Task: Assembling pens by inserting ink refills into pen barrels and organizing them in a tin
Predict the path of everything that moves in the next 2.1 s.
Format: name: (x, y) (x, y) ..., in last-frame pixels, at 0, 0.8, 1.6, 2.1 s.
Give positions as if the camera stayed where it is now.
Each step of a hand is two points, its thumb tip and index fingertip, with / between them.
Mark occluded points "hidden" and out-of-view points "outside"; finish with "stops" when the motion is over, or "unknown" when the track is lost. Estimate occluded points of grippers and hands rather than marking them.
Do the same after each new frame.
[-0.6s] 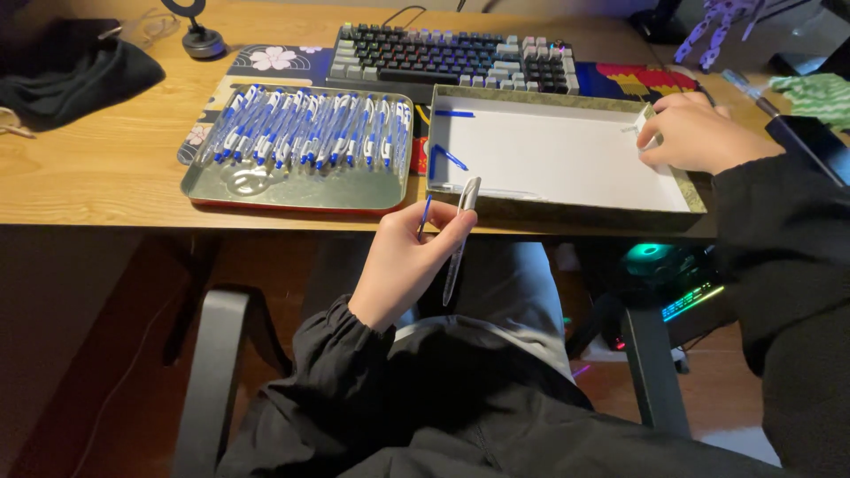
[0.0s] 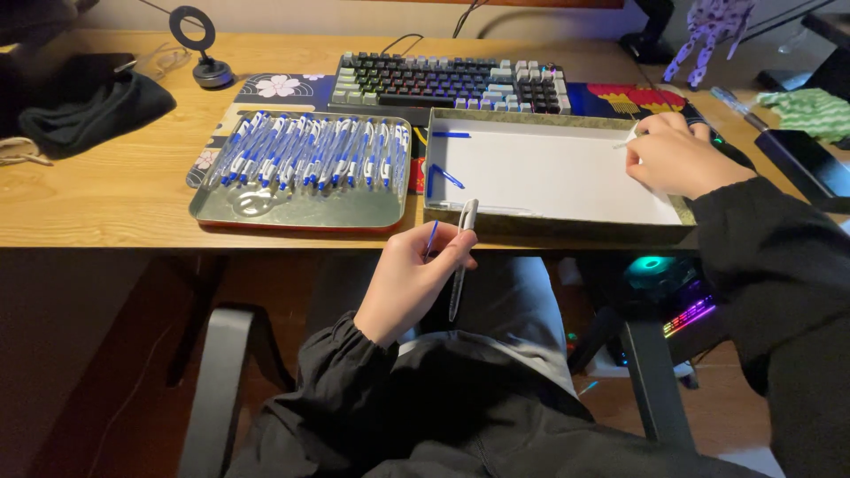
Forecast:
blue ink refill: (432, 238) (445, 244) (445, 252) (451, 254)
left hand: (471, 235)/(472, 252) (482, 262)/(483, 250) (484, 259)/(486, 243) (483, 260)/(483, 251)
right hand: (641, 168)/(638, 183) (501, 238)/(496, 224) (526, 210)/(520, 209) (516, 234)/(499, 225)

